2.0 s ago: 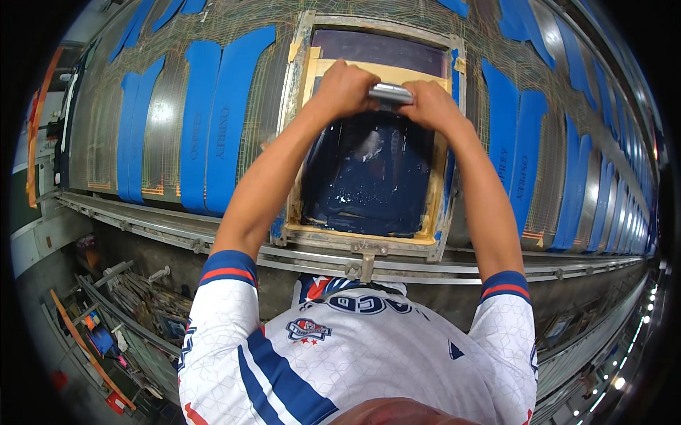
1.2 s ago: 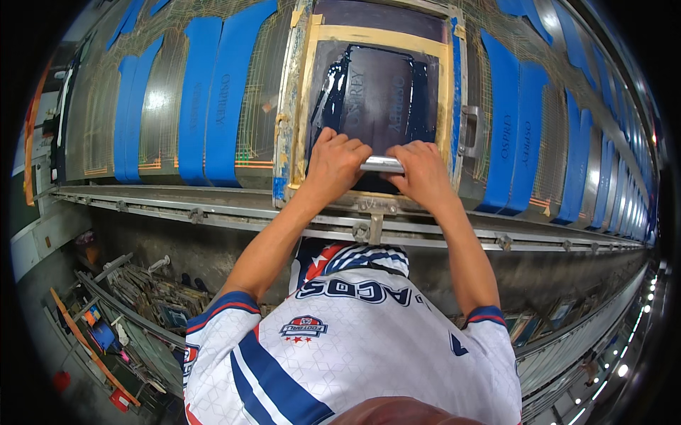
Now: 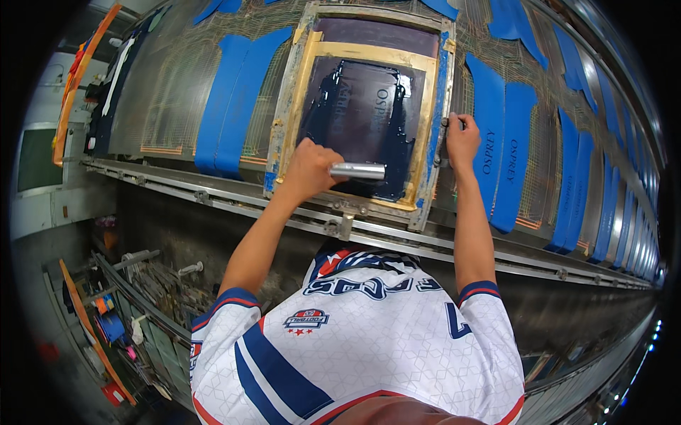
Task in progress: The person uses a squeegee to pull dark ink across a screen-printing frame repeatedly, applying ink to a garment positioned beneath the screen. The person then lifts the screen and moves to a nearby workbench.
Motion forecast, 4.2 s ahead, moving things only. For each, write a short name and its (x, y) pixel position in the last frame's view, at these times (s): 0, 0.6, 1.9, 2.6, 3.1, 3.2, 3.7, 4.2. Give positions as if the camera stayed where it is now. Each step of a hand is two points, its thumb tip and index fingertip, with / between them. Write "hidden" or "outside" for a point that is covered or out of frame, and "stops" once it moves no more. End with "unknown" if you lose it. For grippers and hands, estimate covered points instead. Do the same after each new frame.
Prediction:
metal-handled squeegee: (354, 171) (373, 87) (376, 67) (357, 165) (378, 71) (377, 72) (362, 168) (357, 171)
left hand: (345, 178)/(339, 170) (360, 98)/(356, 84) (365, 76)/(364, 64) (344, 165)/(343, 155) (364, 81)/(366, 67) (364, 83)/(366, 69) (344, 173)/(345, 161) (338, 170)/(341, 161)
right hand: (452, 114)/(454, 119) (425, 89)/(432, 85) (385, 78)/(388, 70) (373, 171)/(375, 162) (386, 83)/(389, 74) (385, 83)/(389, 77) (377, 163)/(385, 147) (464, 118)/(464, 125)

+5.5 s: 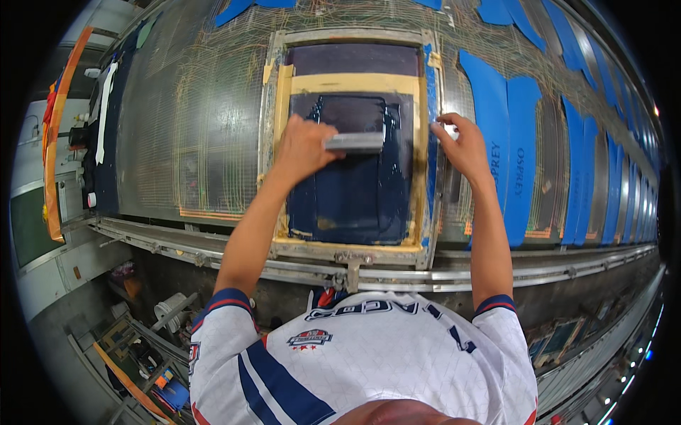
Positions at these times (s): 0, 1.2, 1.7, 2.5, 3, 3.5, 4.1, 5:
metal-handled squeegee: (352, 142) (362, 88) (363, 205) (367, 111) (371, 210) (356, 217) (361, 110) (275, 188)
left hand: (342, 157)/(334, 145) (351, 105)/(348, 91) (352, 204)/(345, 200) (356, 130)/(351, 118) (360, 217)/(358, 206) (346, 224)/(340, 217) (350, 124)/(346, 112) (270, 189)/(267, 182)
right hand: (433, 127)/(438, 123) (378, 99)/(380, 92) (382, 206)/(382, 198) (379, 127)/(382, 117) (433, 158)/(448, 142) (453, 134)/(457, 136) (457, 140)/(459, 144) (444, 145)/(446, 142)

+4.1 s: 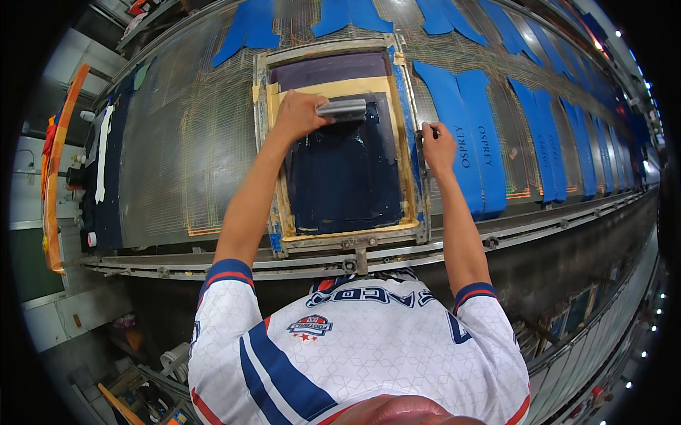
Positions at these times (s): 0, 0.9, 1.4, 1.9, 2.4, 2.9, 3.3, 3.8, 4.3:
metal-handled squeegee: (339, 108) (273, 195) (369, 182) (310, 243) (195, 321) (160, 309) (117, 293) (115, 325) (141, 372)
screen-printing frame with dark ink: (340, 149) (338, 137) (429, 140) (355, 129) (139, 260) (115, 270) (97, 264) (101, 303) (129, 358)
left hand: (332, 122)/(327, 112) (268, 193)/(265, 192) (361, 189)/(357, 180) (301, 259)/(304, 243) (193, 331)/(197, 321) (157, 316)/(161, 307) (114, 298)/(121, 292) (111, 328)/(122, 322) (138, 375)/(145, 367)
right hand: (425, 122)/(428, 127) (413, 123)/(415, 123) (522, 139)/(518, 144) (491, 71)/(496, 87) (97, 222)/(99, 188) (82, 261)/(80, 241) (81, 233)/(84, 218) (83, 276)/(85, 268) (109, 340)/(109, 337)

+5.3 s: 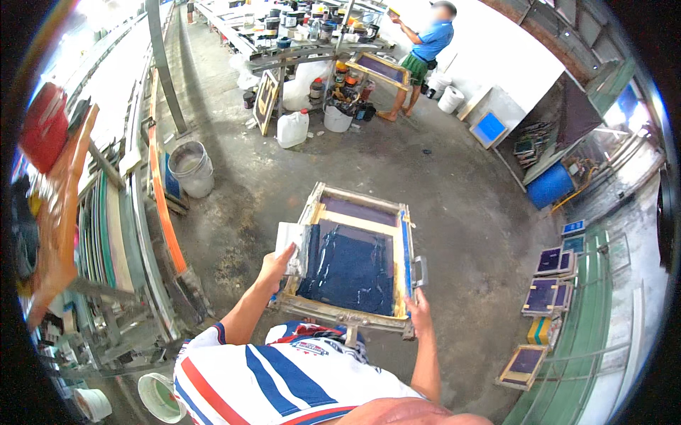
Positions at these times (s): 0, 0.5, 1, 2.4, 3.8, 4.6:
metal-handled squeegee: (293, 249) (305, 149) (294, 105) (332, 83) stops
screen-printing frame with dark ink: (350, 258) (351, 140) (322, 91) (313, 91) stops
white ink spatula: hidden hidden (287, 41) (287, 41) (269, 49) (284, 43)
left hand: (294, 246)/(296, 254) (306, 144)/(307, 154) (293, 101)/(294, 110) (294, 58)/(289, 58) (268, 60)/(256, 62) (292, 55)/(277, 52)
right hand: (403, 297)/(412, 285) (397, 155)/(401, 153) (355, 90)/(357, 90) (337, 83)/(337, 84) (333, 82)/(332, 83) (333, 80)/(329, 77)

